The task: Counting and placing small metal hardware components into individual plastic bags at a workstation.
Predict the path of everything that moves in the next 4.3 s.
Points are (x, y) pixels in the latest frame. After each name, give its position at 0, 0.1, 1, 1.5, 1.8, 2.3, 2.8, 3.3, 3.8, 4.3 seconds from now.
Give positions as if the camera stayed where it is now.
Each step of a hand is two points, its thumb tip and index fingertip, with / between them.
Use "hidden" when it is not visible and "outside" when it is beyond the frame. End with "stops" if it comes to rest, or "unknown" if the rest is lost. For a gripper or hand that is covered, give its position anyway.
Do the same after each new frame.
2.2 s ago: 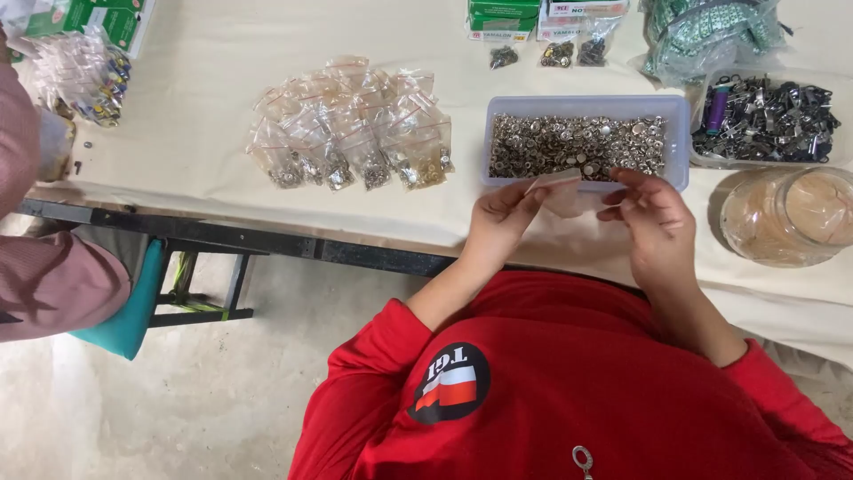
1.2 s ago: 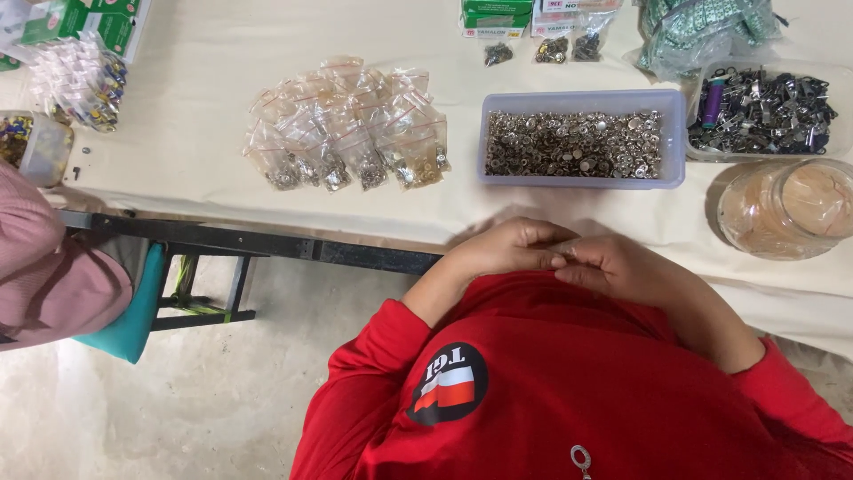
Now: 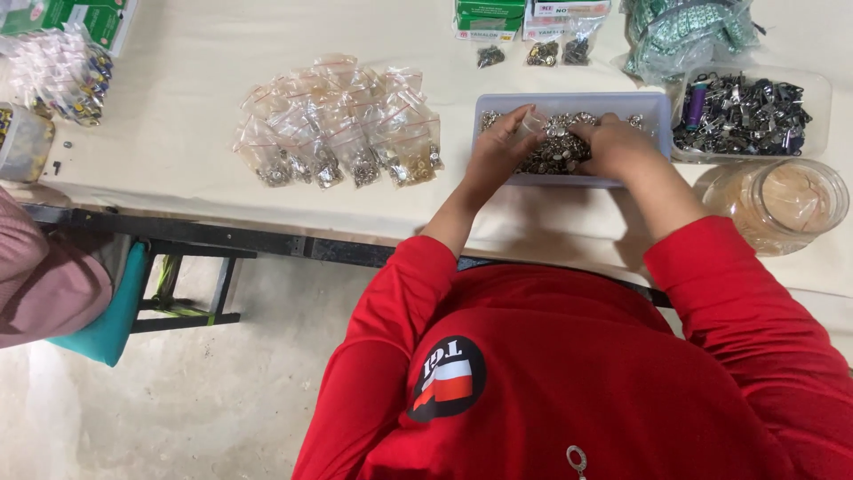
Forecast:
small clear zip bag: (530, 128) (532, 126) (556, 138) stops
handful of silver metal pieces: hidden hidden (599, 125) (584, 117) (580, 122) (580, 127) (590, 113) (592, 113) (588, 123) (585, 122)
left hand: (542, 138)/(531, 104) (546, 141)/(533, 107) (567, 151)/(558, 115) (569, 154)/(561, 116) (569, 155)/(562, 118) (569, 156)/(574, 122) (568, 155)/(569, 120) (567, 155)/(564, 120) (569, 153)/(572, 119) (568, 152)/(570, 132)
right hand: (581, 169)/(571, 132) (576, 161)/(563, 141) (601, 123)/(607, 113) (579, 131)/(568, 114) (583, 121)/(575, 105) (578, 123)/(571, 113) (585, 124)/(576, 107) (591, 120)/(581, 107) (586, 131)/(571, 119) (586, 128)/(562, 120)

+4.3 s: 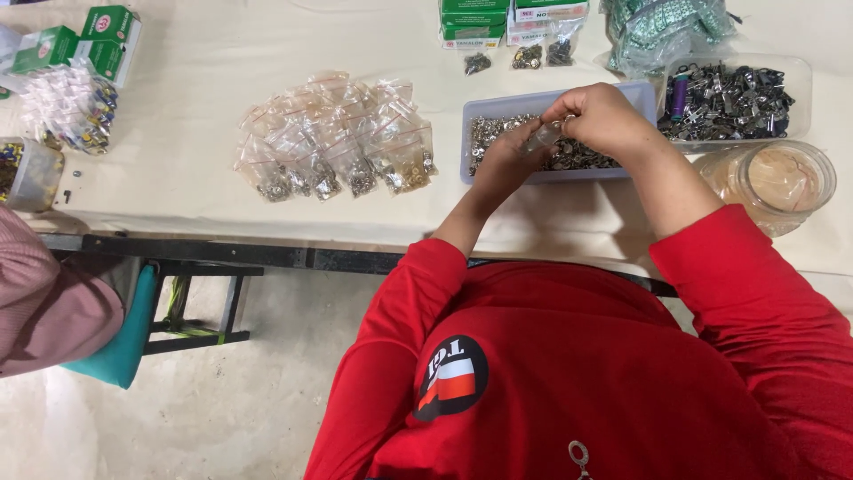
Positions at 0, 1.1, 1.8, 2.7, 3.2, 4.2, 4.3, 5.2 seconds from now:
handful of silver metal pieces: hidden hidden hidden hidden (579, 131) (565, 123) stops
left hand: (552, 151)/(553, 131) (558, 148)/(550, 116) (553, 151)/(552, 125) (550, 144)/(543, 116) (553, 145)/(545, 116) (558, 147)/(558, 122) (559, 148)/(559, 121) (557, 150)/(550, 120)
right hand: (568, 126)/(544, 121) (569, 119)/(555, 113) (561, 122)/(544, 115) (566, 156)/(560, 131) (576, 133)/(577, 122) (563, 126)/(554, 117) (563, 126)/(556, 117) (569, 123)/(555, 113)

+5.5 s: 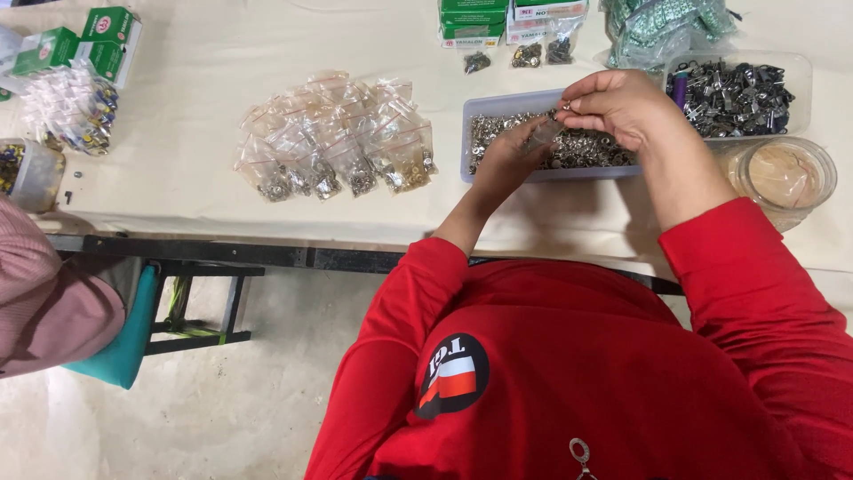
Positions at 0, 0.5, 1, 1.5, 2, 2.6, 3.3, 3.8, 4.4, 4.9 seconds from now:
handful of silver metal pieces: hidden hidden hidden hidden hidden (587, 127) (577, 110) (572, 110) (566, 114) (565, 115)
left hand: (555, 148)/(548, 118) (555, 148)/(550, 119) (553, 147)/(547, 119) (555, 147)/(559, 128) (552, 147)/(545, 120) (555, 150)/(547, 122) (556, 146)/(550, 119) (556, 149)/(550, 118) (555, 148)/(549, 120) (554, 147)/(551, 138)
right hand: (571, 104)/(566, 97) (562, 115)/(556, 105) (567, 119)/(551, 112) (564, 116)/(546, 113) (582, 160)/(575, 143) (591, 129)/(584, 117) (574, 118)/(563, 108) (571, 114)/(564, 103) (563, 120)/(553, 111) (562, 127)/(548, 121)

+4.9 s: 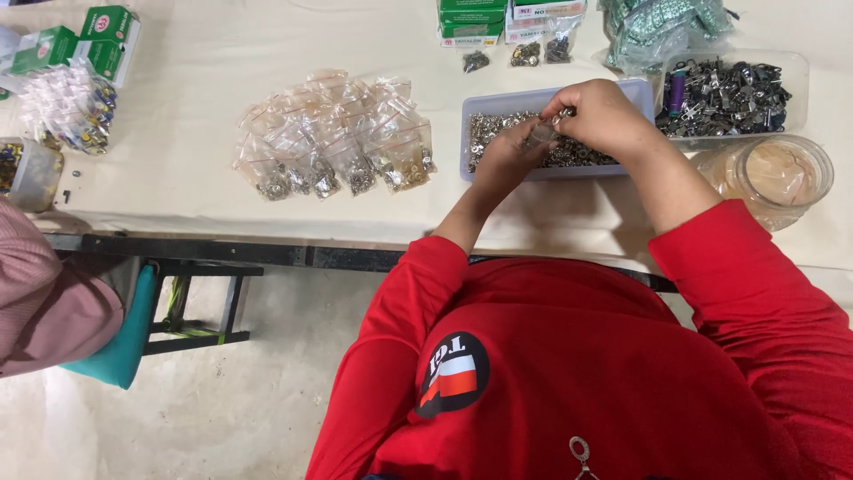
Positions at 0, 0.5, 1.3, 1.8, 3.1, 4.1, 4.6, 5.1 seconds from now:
small clear zip bag: (538, 136) (541, 133) (539, 134) (541, 132) (538, 133) (555, 130) (538, 114) (523, 110)
left hand: (553, 145)/(550, 136) (554, 145)/(546, 117) (552, 145)/(551, 125) (553, 143)/(547, 114) (549, 143)/(550, 115) (562, 158)/(567, 114) (541, 125)/(555, 109) (516, 117)/(535, 110)
right hand: (560, 125)/(546, 119) (567, 118)/(556, 104) (560, 117)/(541, 114) (572, 107)/(553, 94) (581, 126)/(544, 122) (555, 116)/(561, 116) (555, 122)/(561, 119) (555, 138)/(557, 132)

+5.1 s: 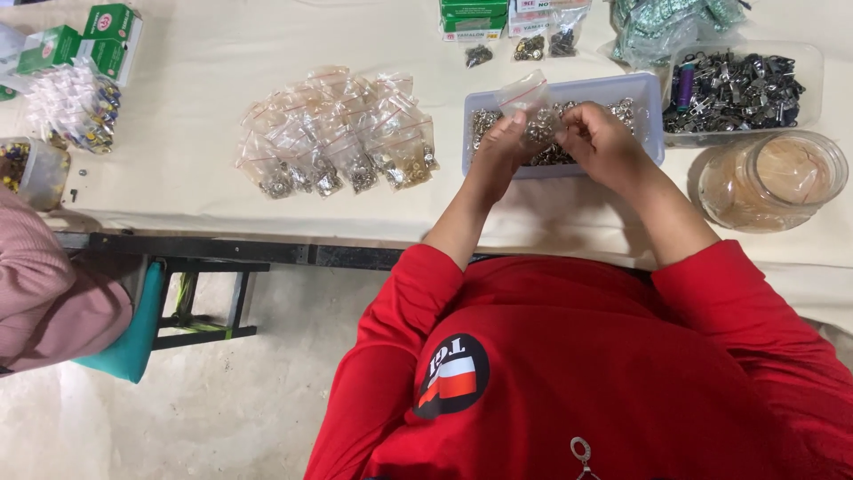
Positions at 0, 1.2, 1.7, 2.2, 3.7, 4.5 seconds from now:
small clear zip bag: (529, 107) (349, 158) (350, 158) (361, 167) stops
small clear zip bag: hidden hidden hidden (776, 113) (545, 182) (531, 220)
left hand: (522, 113)/(542, 106) (359, 187)/(332, 153) (361, 188)/(323, 162) (433, 165)/(387, 124) (543, 196)/(553, 152) (539, 241)/(544, 212)
right hand: (562, 134)/(564, 128) (768, 161)/(758, 152) (744, 183)/(757, 178) (798, 105)/(795, 99) (563, 193)/(551, 176) (538, 231)/(533, 236)

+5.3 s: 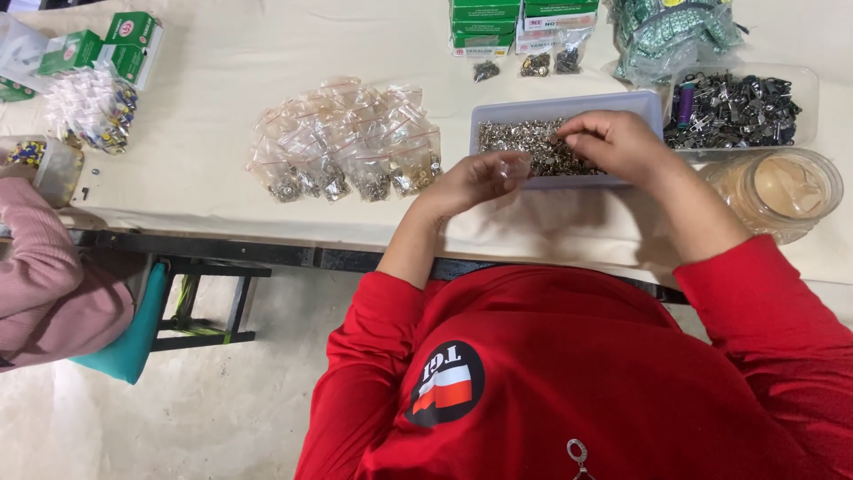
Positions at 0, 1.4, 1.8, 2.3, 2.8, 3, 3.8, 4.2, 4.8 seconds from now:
small clear zip bag: (513, 171) (528, 135) (539, 139) (543, 140) (551, 143) stops
handful of silver metal pieces: hidden hidden (593, 133) (593, 127) (592, 122) (582, 123) stops
left hand: (517, 185)/(528, 155) (542, 150)/(532, 110) (552, 151)/(543, 115) (558, 153)/(550, 114) (561, 159)/(558, 119) stops
right hand: (572, 142)/(561, 133) (579, 160)/(574, 151) (592, 134)/(593, 121) (591, 124)/(590, 113) (588, 126)/(587, 110) (580, 124)/(576, 112) (580, 123)/(576, 111) (576, 123)/(570, 110) (574, 132)/(571, 115)

